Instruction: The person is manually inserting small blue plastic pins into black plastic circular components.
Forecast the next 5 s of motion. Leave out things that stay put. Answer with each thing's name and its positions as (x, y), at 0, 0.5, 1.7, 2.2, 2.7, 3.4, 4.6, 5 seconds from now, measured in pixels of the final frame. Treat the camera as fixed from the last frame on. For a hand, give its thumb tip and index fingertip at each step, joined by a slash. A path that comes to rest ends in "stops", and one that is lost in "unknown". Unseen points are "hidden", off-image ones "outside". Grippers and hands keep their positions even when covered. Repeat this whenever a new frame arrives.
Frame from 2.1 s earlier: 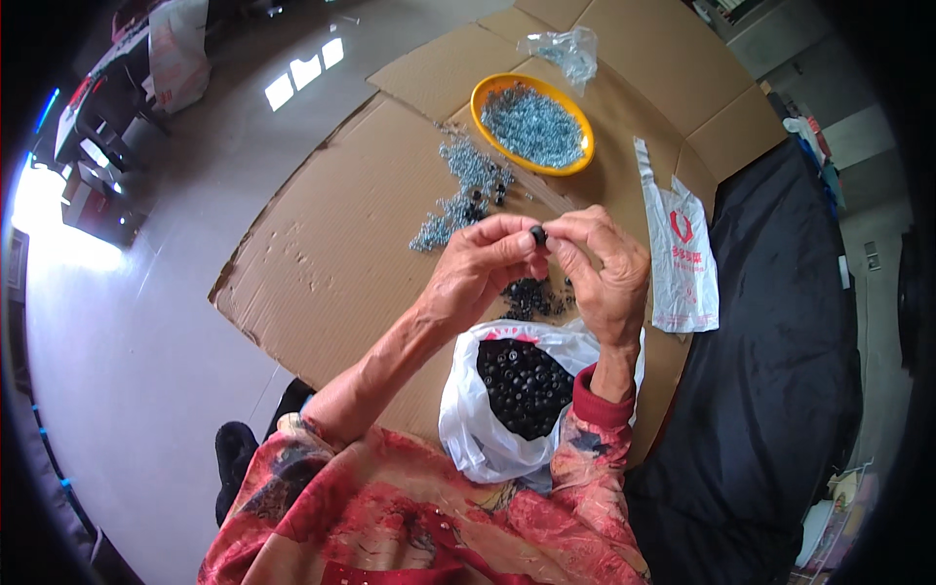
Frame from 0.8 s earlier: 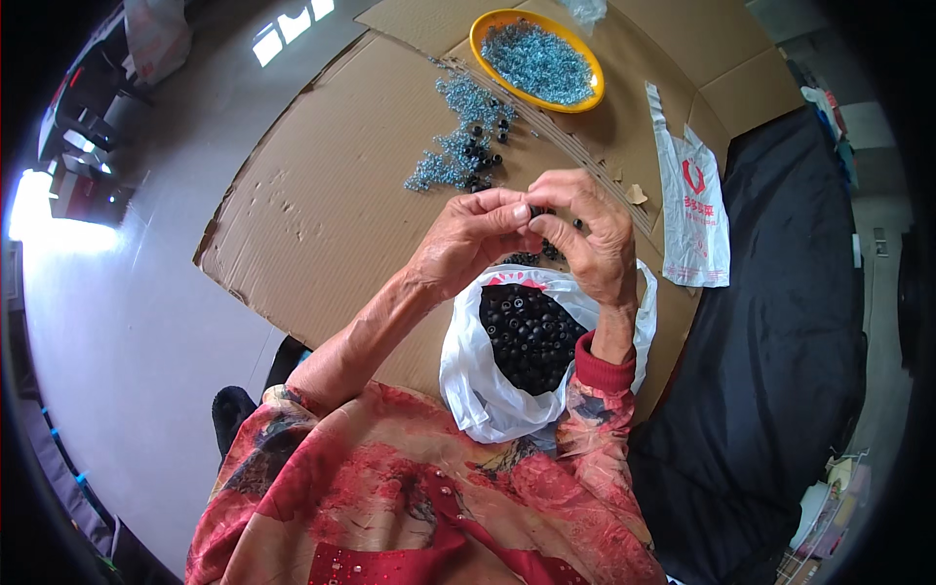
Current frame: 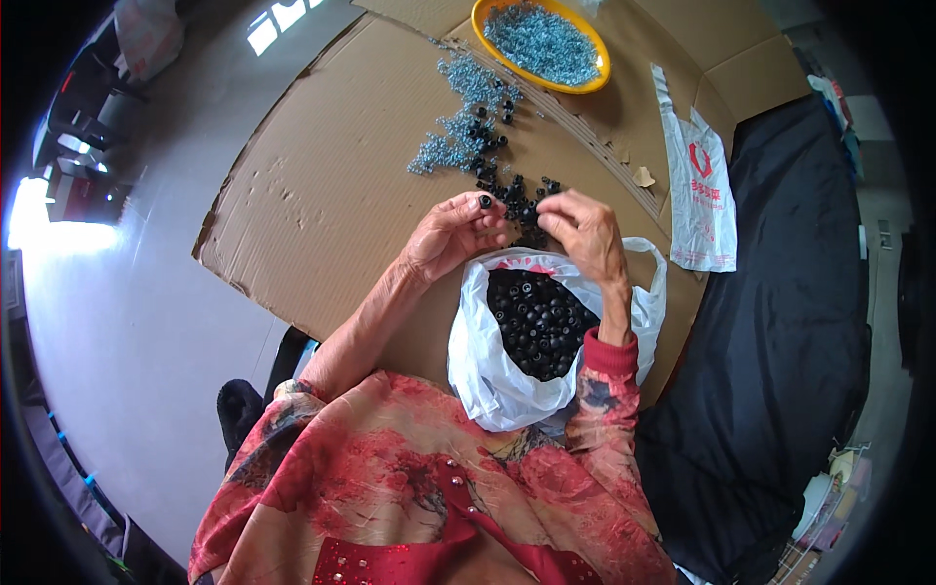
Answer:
black round plastic cap: (484, 202) (488, 207) (487, 201) (556, 191) (587, 215) (589, 213) (597, 216) (604, 221)
small black plastic insert: hidden hidden hidden (602, 193) (608, 213) (631, 221) (614, 217) (621, 218)
left hand: (475, 199)/(490, 202) (476, 204)/(490, 208) (474, 200)/(488, 203) (539, 189)/(567, 191) (568, 209)/(598, 208) (568, 204)/(593, 210) (576, 203)/(598, 215) (582, 213)/(603, 219)
right hand: (546, 220)/(547, 212) (544, 183)/(542, 178) (541, 196)/(545, 191) (591, 204)/(605, 183) (601, 231)/(617, 208) (625, 228)/(630, 211) stops

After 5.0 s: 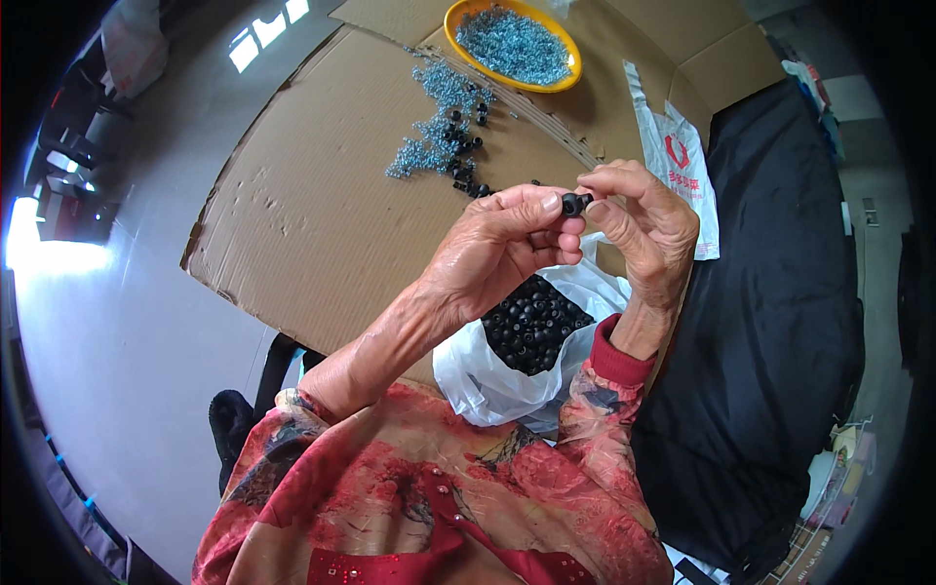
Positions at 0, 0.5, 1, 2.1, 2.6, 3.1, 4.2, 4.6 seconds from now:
black round plastic cap: (570, 205) (569, 192) (567, 186) (551, 177) (513, 209) hidden hidden hidden
small black plastic insert: (586, 199) (585, 186) (583, 179) hidden hidden hidden hidden hidden
left hand: (548, 198)/(570, 203) (547, 183)/(572, 191) (546, 178)/(571, 184) (531, 172)/(554, 170) (495, 205)/(508, 203) (545, 347)/(552, 329) (495, 197)/(508, 200) (494, 200)/(514, 201)
right hand: (588, 202)/(588, 188) (590, 192)/(592, 179) (586, 190)/(594, 172) (557, 188)/(568, 165) (528, 226)/(541, 191) (568, 200)/(572, 189) (521, 208)/(523, 187) (513, 211)/(510, 190)

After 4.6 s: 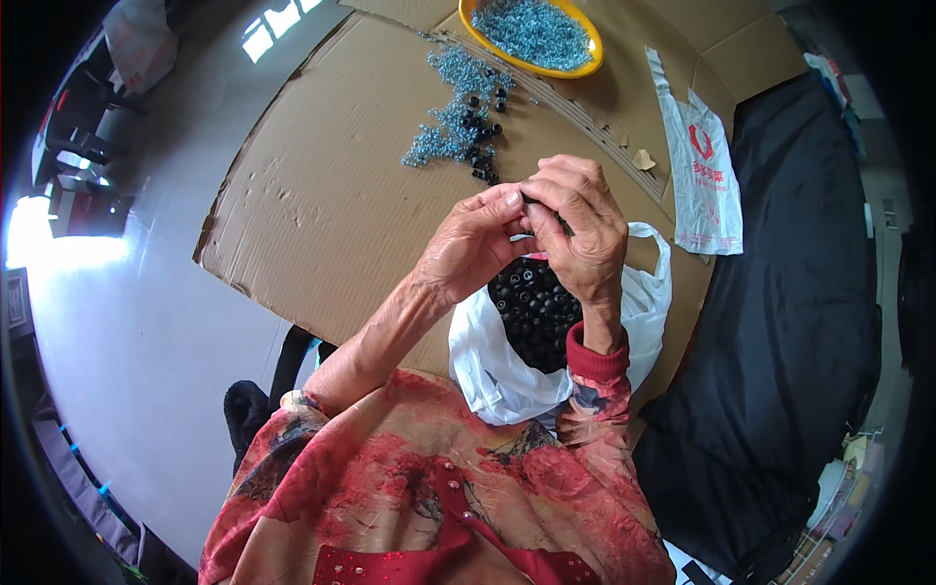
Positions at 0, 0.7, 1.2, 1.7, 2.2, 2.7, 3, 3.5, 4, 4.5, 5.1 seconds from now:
black round plastic cap: (526, 197) (471, 208) (465, 197) (472, 190) (481, 183) (501, 187) (511, 226) (453, 187) (486, 167) (558, 169) (582, 167)
small black plastic insert: hidden hidden hidden hidden hidden hidden hidden hidden (528, 157) (588, 166) (611, 160)
left hand: (514, 192)/(534, 193) (461, 205)/(472, 209) (459, 202)/(465, 198) (502, 224)/(498, 212) (469, 184)/(483, 188) (489, 188)/(507, 185) (505, 232)/(516, 227) (440, 189)/(455, 189) (469, 170)/(489, 167) (539, 169)/(566, 166) (559, 163)/(581, 161)
right hand: (533, 204)/(530, 182) (501, 194)/(502, 168) (513, 199)/(510, 177) (520, 164)/(520, 158) (506, 159)/(510, 153) (516, 187)/(513, 175) (514, 227)/(512, 209) (528, 176)/(528, 173) (527, 166)/(526, 157) (587, 177)/(591, 154) (611, 174)/(617, 147)

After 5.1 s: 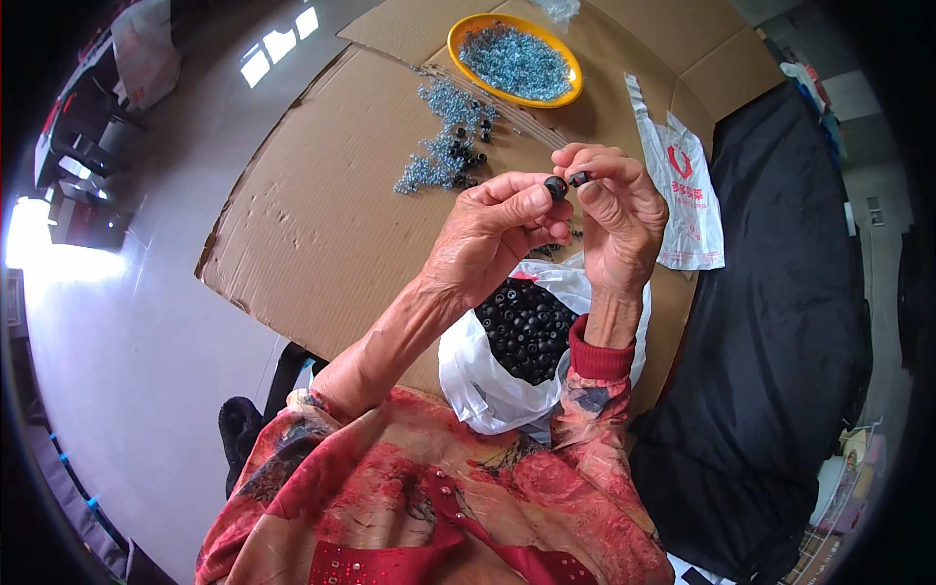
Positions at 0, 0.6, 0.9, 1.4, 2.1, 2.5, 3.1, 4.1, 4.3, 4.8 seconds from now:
black round plastic cap: (556, 187) (558, 188) (555, 187) (552, 197) (544, 207) (526, 242) hidden hidden hidden hidden
small black plastic insert: (581, 178) (573, 181) (568, 179) (563, 189) hidden hidden hidden hidden hidden hidden
left hand: (534, 185)/(555, 182) (542, 191)/(556, 188) (539, 189)/(554, 183) (532, 190)/(553, 193) (521, 200)/(536, 207) (513, 233)/(523, 242) (551, 357)/(560, 332) (465, 240)/(466, 213) stops
right hand: (580, 191)/(586, 167) (571, 193)/(581, 173) (562, 199)/(576, 174) (556, 211)/(576, 178) (546, 216)/(556, 199) (524, 254)/(537, 229) (519, 188)/(521, 175) (502, 191)/(500, 178) (491, 194)/(494, 176) (486, 207)/(493, 178)

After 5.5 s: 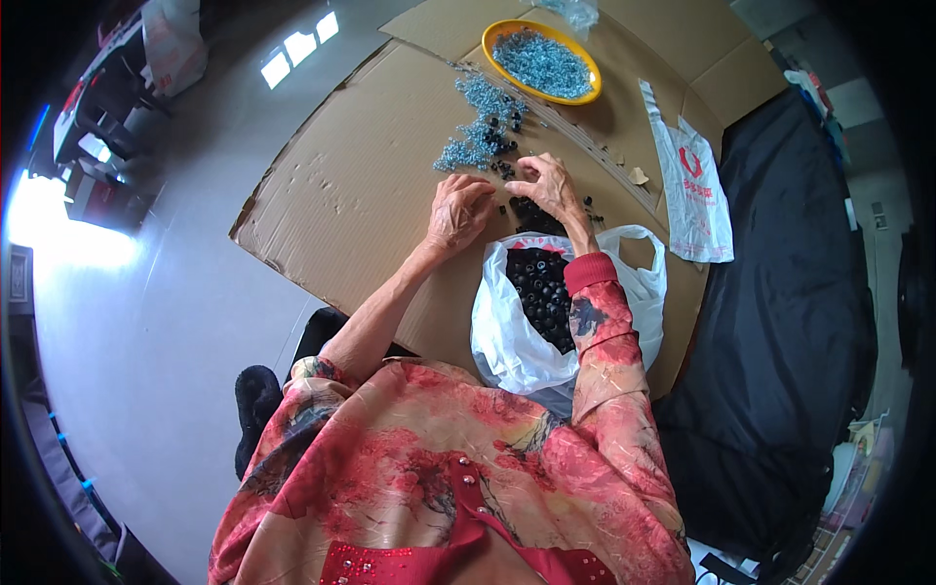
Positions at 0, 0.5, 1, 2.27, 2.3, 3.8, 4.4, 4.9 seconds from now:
left hand: (493, 205)/(490, 191) (496, 223)/(496, 206) (501, 231)/(506, 203) (495, 229)/(499, 212) (495, 227)/(500, 211) (506, 225)/(510, 199) (489, 180)/(499, 175) (491, 177)/(514, 180)
right hand: (510, 189)/(521, 166) (524, 205)/(530, 174) (564, 184)/(564, 175) (544, 180)/(542, 180) (544, 181)/(543, 181) (526, 194)/(525, 192) (528, 191)/(525, 171) (515, 185)/(513, 155)

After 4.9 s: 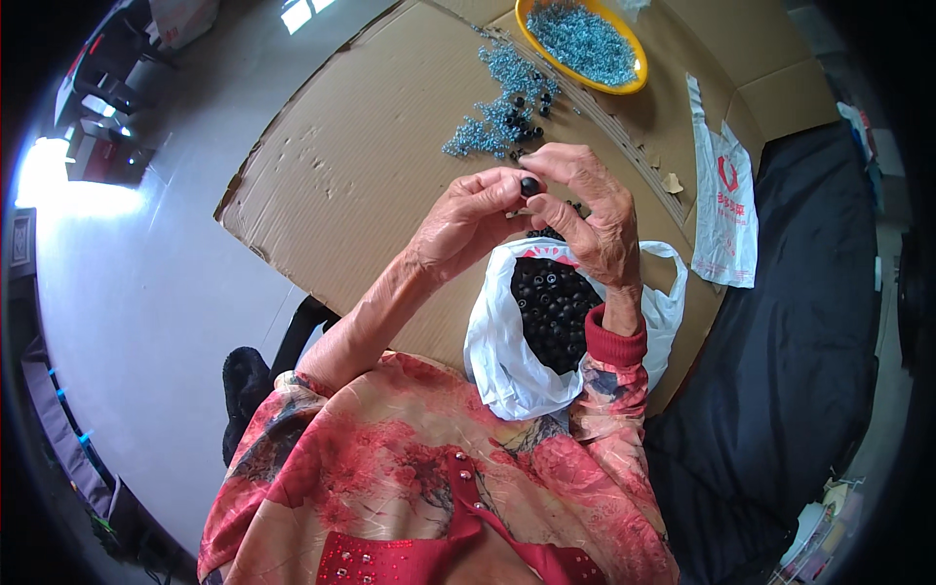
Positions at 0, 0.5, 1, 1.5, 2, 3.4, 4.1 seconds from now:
black round plastic cap: (529, 186) (543, 189) (530, 187) (531, 184) (526, 186) (493, 172) (496, 175)
left hand: (508, 180)/(535, 185) (527, 182)/(553, 181) (508, 176)/(545, 176) (516, 180)/(540, 181) (511, 184)/(529, 186) (480, 171)/(494, 178) (483, 174)/(498, 179)
right hand: (535, 194)/(538, 159) (544, 196)/(547, 171) (536, 203)/(539, 163) (538, 199)/(542, 173) (602, 170)/(610, 140) (542, 185)/(540, 186) (537, 195)/(538, 193)

